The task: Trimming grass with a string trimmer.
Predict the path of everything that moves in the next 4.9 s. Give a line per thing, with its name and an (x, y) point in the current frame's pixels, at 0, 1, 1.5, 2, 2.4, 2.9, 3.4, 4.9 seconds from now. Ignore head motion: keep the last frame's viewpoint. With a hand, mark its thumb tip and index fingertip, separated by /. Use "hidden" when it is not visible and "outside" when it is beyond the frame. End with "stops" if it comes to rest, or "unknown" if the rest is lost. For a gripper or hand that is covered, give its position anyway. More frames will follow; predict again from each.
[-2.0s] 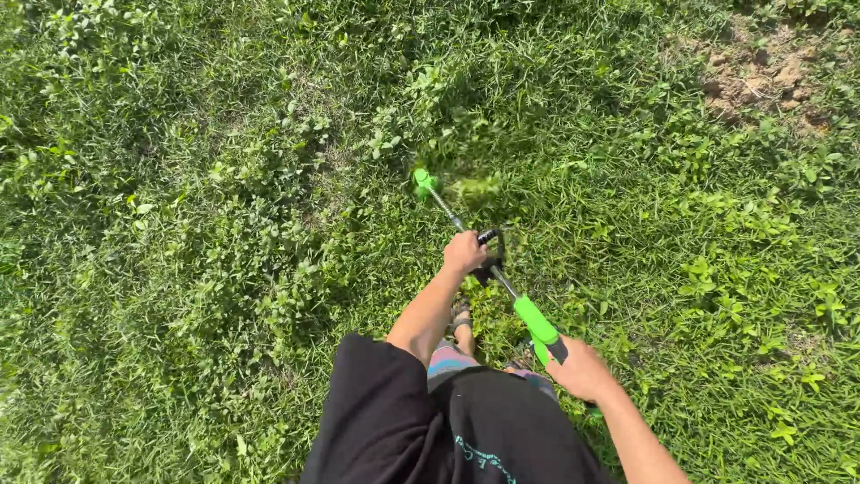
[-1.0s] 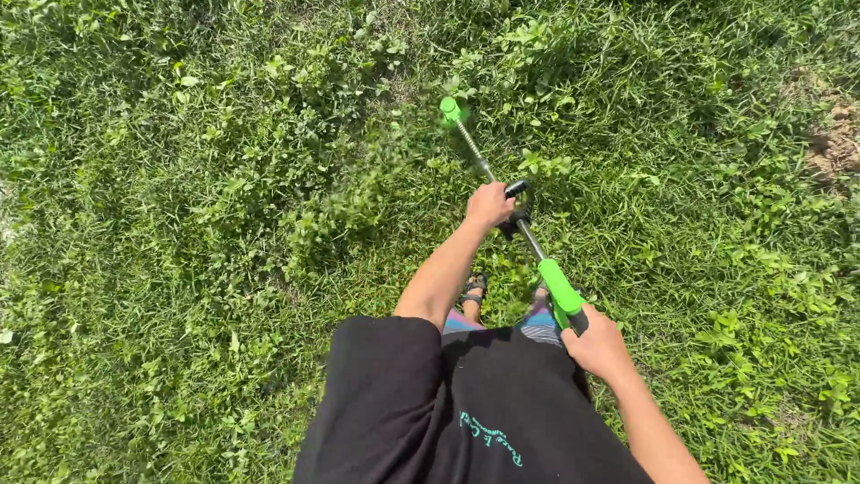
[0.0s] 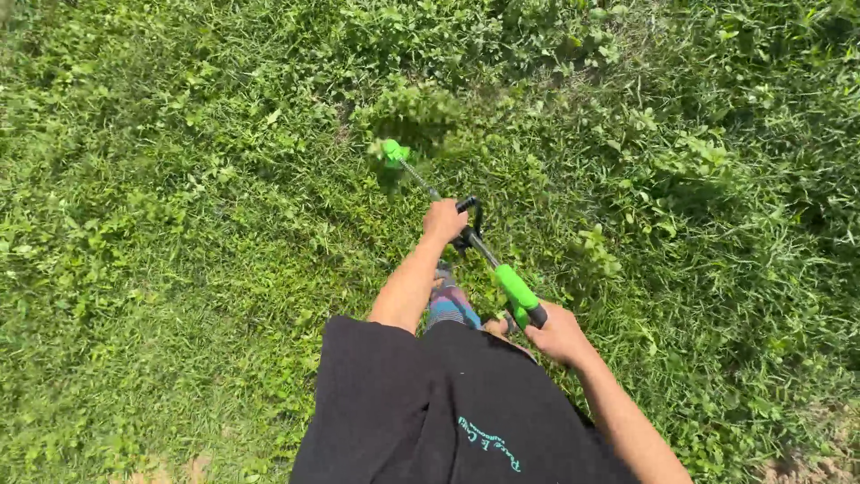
green and black string trimmer: (472, 237) (494, 182) (346, 220) (316, 223) (409, 170) (360, 180) (334, 152) (322, 7)
left hand: (464, 216)/(456, 214) (490, 163)/(489, 168) (338, 210)/(341, 218) (310, 211)/(311, 217) (408, 154)/(409, 161) (359, 167)/(362, 172) (326, 139)/(325, 148) (324, 4)/(322, 10)
right hand: (529, 332)/(524, 311) (496, 292)/(510, 277) (408, 272)/(406, 254) (379, 273)/(381, 262) (421, 269)/(433, 256) (400, 255)/(402, 236) (396, 199)/(390, 185) (370, 44)/(376, 42)

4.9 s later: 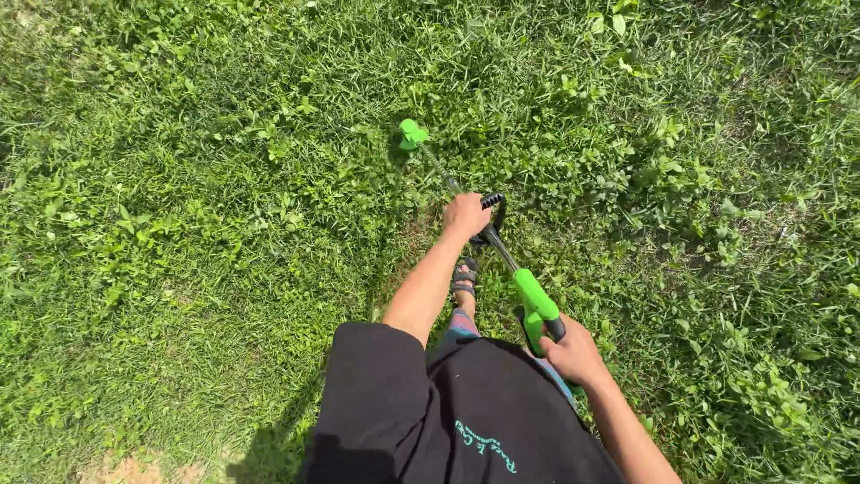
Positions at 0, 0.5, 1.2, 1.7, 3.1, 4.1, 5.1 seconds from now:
green and black string trimmer: (490, 235) (603, 241) (426, 210) (578, 222) (527, 109) (383, 97) (567, 201)
left hand: (487, 209)/(481, 208) (597, 222)/(596, 223) (422, 188)/(418, 190) (575, 198)/(576, 197) (526, 95)/(525, 94) (374, 81)/(371, 89) (576, 179)/(575, 174)
right hand: (542, 341)/(545, 330) (582, 368)/(599, 349) (485, 301)/(490, 292) (558, 337)/(572, 323) (556, 206)/(567, 201) (441, 153)/(448, 151) (538, 304)/(545, 301)

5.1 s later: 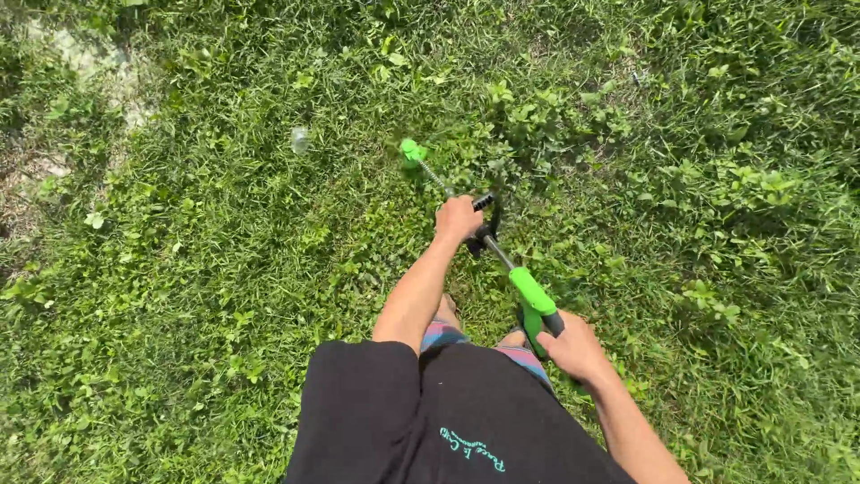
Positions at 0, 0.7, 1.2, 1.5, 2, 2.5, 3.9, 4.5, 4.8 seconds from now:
green and black string trimmer: (486, 239) (706, 306) (665, 242) (685, 206) outside outside (790, 201) (646, 157) (717, 87)
left hand: (477, 214)/(472, 209) (692, 276)/(685, 269) (646, 210)/(633, 207) (660, 177)/(649, 172) (853, 303)/(839, 292) outside (751, 181)/(734, 179) (609, 147)/(596, 152) (675, 82)/(665, 85)
right hand: (543, 338)/(545, 328) (708, 418)/(711, 408) (704, 342)/(706, 339) (723, 306)/(723, 305) (834, 417)/(834, 420) outside outside (781, 203)/(770, 194) (858, 139)/(851, 130)

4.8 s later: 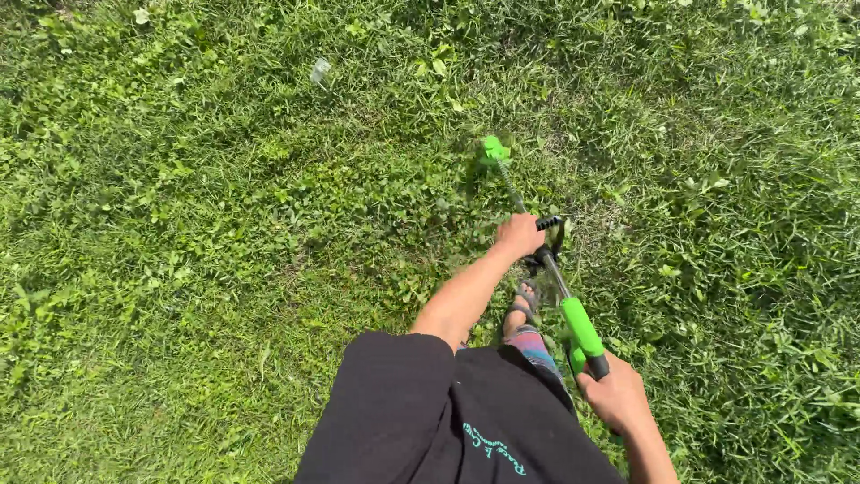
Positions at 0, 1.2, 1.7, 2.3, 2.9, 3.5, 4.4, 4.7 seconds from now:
green and black string trimmer: (546, 258) (376, 259) (375, 204) (291, 211) (301, 85) (196, 149) (187, 37) (165, 42)
left hand: (536, 233)/(533, 229) (362, 244)/(360, 247) (372, 188)/(371, 192) (282, 202)/(282, 207) (297, 87)/(297, 91) (193, 161)/(198, 166) (199, 39)/(200, 49) (172, 46)/(176, 52)
right hand: (579, 374)/(588, 365) (464, 304)/(468, 294) (428, 283)/(437, 275) (356, 237)/(361, 229) (363, 111)/(369, 108) (243, 123)/(246, 121) (206, 76)/(221, 72) (192, 51)/(204, 50)

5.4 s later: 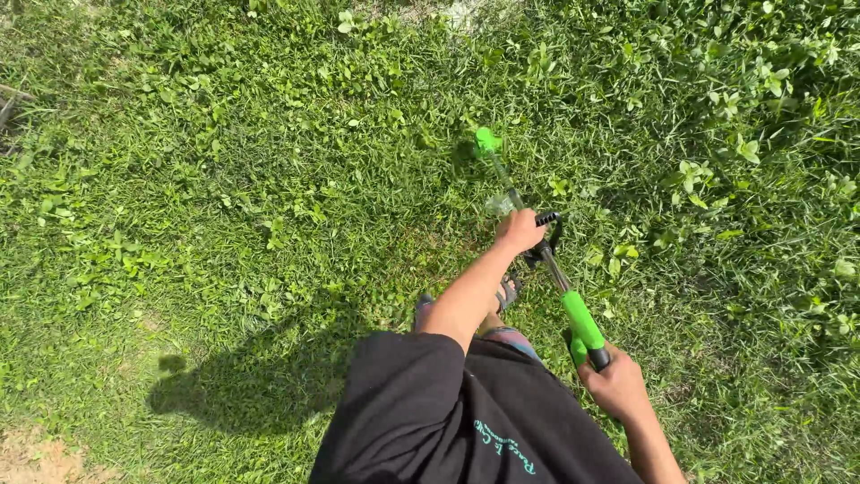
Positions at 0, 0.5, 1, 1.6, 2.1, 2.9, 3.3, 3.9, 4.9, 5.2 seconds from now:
green and black string trimmer: (546, 253) (565, 232) (440, 162) (545, 150) (626, 111) (624, 40) outside outside outside outside
left hand: (540, 230)/(534, 230) (558, 207)/(556, 209) (434, 144)/(429, 146) (554, 139)/(549, 133) (623, 91)/(621, 91) (619, 33)/(609, 39) outside outside outside outside
right hand: (579, 363)/(588, 359) (584, 348)/(589, 333) (485, 244)/(492, 233) (522, 237)/(536, 230) (629, 199)/(639, 196) (666, 104)/(668, 101) (666, 75)/(677, 72) outside outside outside

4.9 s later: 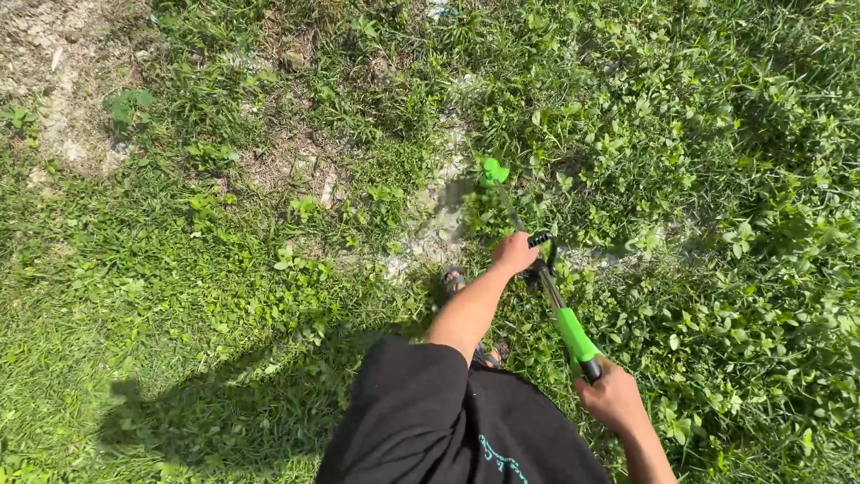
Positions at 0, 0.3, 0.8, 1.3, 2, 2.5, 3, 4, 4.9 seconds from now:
green and black string trimmer: (542, 269) (491, 214) (389, 143) (448, 49) outside outside outside outside outside
left hand: (537, 247)/(531, 248) (484, 195)/(477, 197) (383, 136)/(378, 141) (432, 47)/(429, 54) outside outside outside outside outside
right hand: (578, 379)/(584, 369) (543, 285)/(553, 279) (461, 178)/(462, 167) (523, 75)/(523, 68) outside outside outside outside outside

